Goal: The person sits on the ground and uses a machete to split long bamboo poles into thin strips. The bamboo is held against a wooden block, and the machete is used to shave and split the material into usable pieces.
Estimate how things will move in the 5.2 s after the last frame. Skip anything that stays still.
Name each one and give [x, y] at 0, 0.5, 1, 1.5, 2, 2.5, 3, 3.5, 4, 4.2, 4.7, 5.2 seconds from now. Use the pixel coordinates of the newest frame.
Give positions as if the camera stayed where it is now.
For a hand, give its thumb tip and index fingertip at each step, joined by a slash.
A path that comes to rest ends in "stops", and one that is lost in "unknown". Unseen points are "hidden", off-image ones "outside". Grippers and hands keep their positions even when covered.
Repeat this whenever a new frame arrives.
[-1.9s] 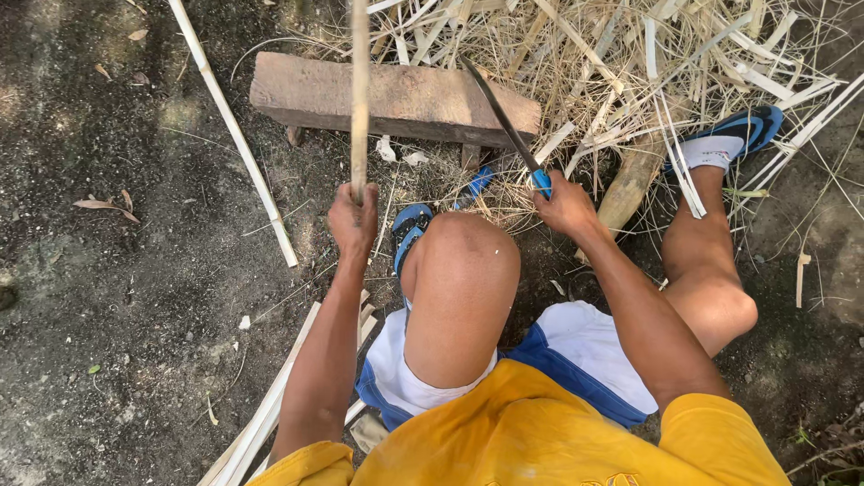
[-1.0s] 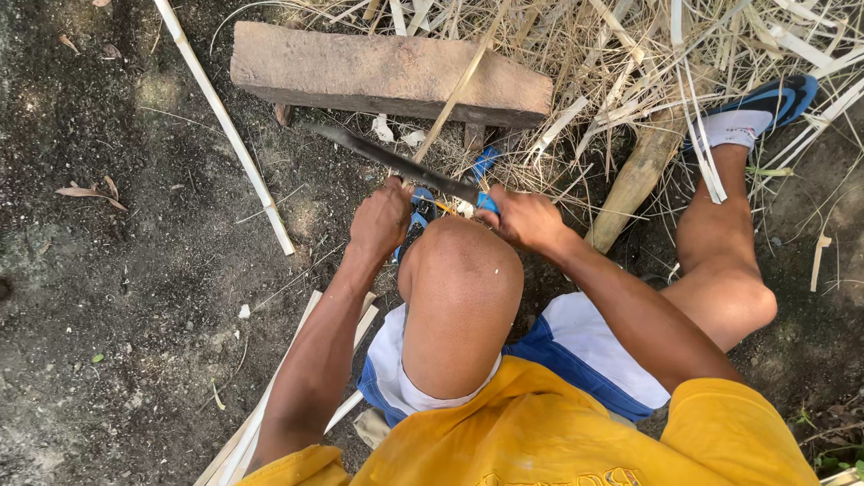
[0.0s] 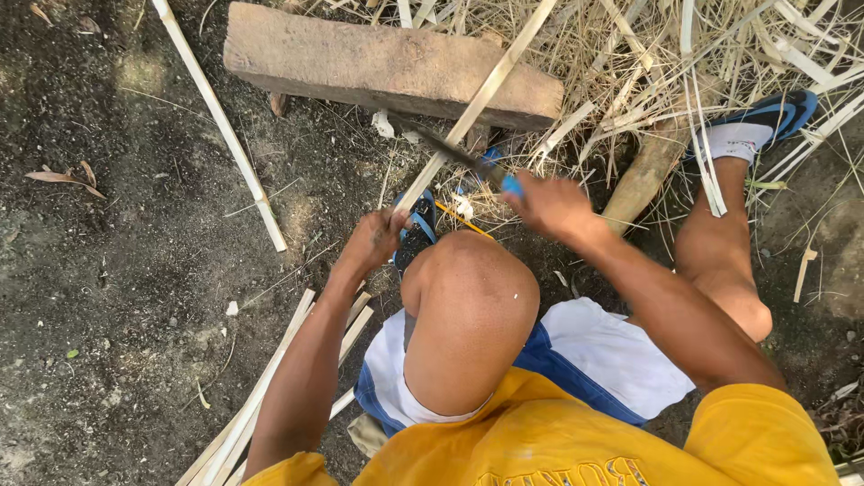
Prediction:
machete with blue handle: [462, 157] [550, 84] [469, 145] [556, 67] [422, 188] [508, 84] [509, 90] [531, 92] [510, 113] [547, 80] [449, 171] [463, 160]
long flat bamboo strip: [470, 115] [465, 131] [479, 109] [471, 118] [482, 111] [476, 119] [471, 117] [471, 119] [458, 126] [429, 182] [426, 187] [421, 181]
left hand: [401, 213]/[403, 228] [375, 242]/[372, 249] [405, 209]/[391, 212] [388, 230]/[379, 231] [408, 215]/[401, 226] [466, 144]/[459, 142] [407, 215]/[412, 210] [394, 223]/[388, 218] [378, 235]/[368, 242] [393, 229]/[377, 229] [405, 217]/[397, 222] [393, 217]/[396, 207]
right hand: [508, 196]/[530, 188] [571, 134]/[596, 140] [510, 197]/[530, 189] [575, 138]/[600, 145] [508, 204]/[526, 199] [540, 150]/[557, 156] [549, 152]/[569, 158] [563, 154]/[585, 165] [547, 164]/[568, 158] [574, 144]/[596, 159] [528, 203]/[550, 193] [507, 200]/[527, 192]

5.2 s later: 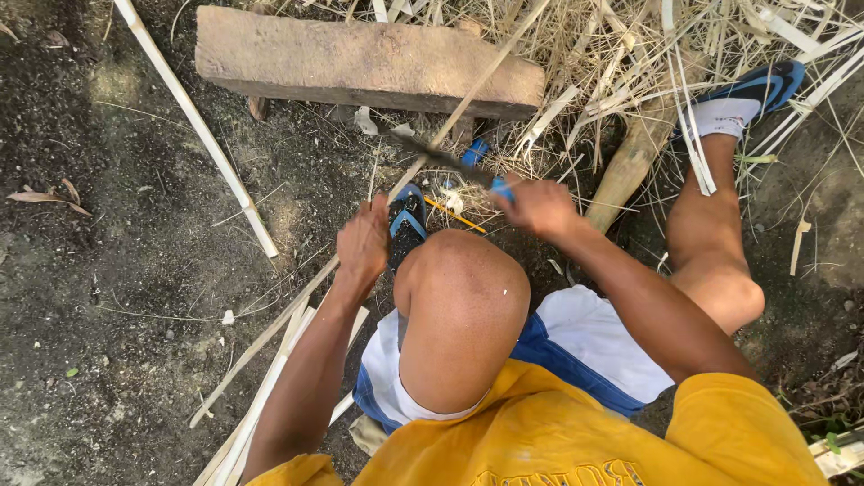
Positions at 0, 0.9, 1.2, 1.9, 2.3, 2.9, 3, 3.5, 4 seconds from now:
machete with blue handle: [443, 158] [431, 142] [482, 90] [465, 132] [412, 192] [443, 170] [484, 100] [446, 130] [456, 115]
long flat bamboo strip: [402, 182] [444, 116] [449, 130] [407, 173] [432, 150] [433, 144] [429, 144] [415, 157] [424, 143]
left hand: [377, 220]/[379, 210] [411, 174]/[410, 173] [401, 207]/[400, 192] [362, 240]/[363, 245] [395, 216]/[395, 228] [386, 231]/[381, 238] [377, 237]/[373, 247] [382, 226]/[372, 216] [379, 231]/[383, 225]
right hand: [490, 196]/[510, 186] [497, 183]/[521, 175] [529, 154]/[552, 149] [533, 168]/[557, 158] [496, 202]/[515, 186] [518, 191]/[543, 176] [547, 152]/[573, 150] [497, 178]/[519, 172] [517, 165]/[535, 156]

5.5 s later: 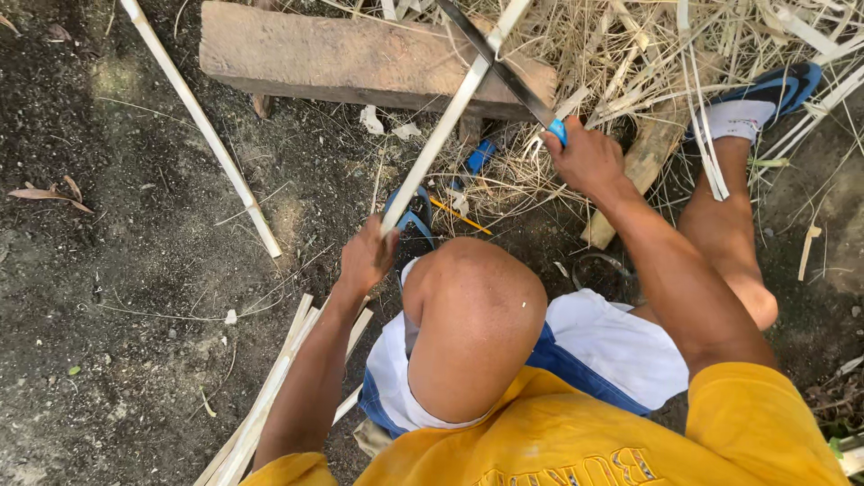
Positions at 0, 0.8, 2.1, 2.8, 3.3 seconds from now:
machete with blue handle: [506, 74] [493, 98] [510, 111] [491, 76] [478, 89]
left hand: [397, 226]/[381, 219] [389, 227]/[379, 231] [390, 247]/[391, 252] [395, 223]/[401, 234] [393, 231]/[395, 252]
right hand: [546, 132]/[570, 134] [540, 149]/[562, 146] [537, 148]/[552, 153] [533, 150]/[552, 153] [521, 146]/[543, 146]

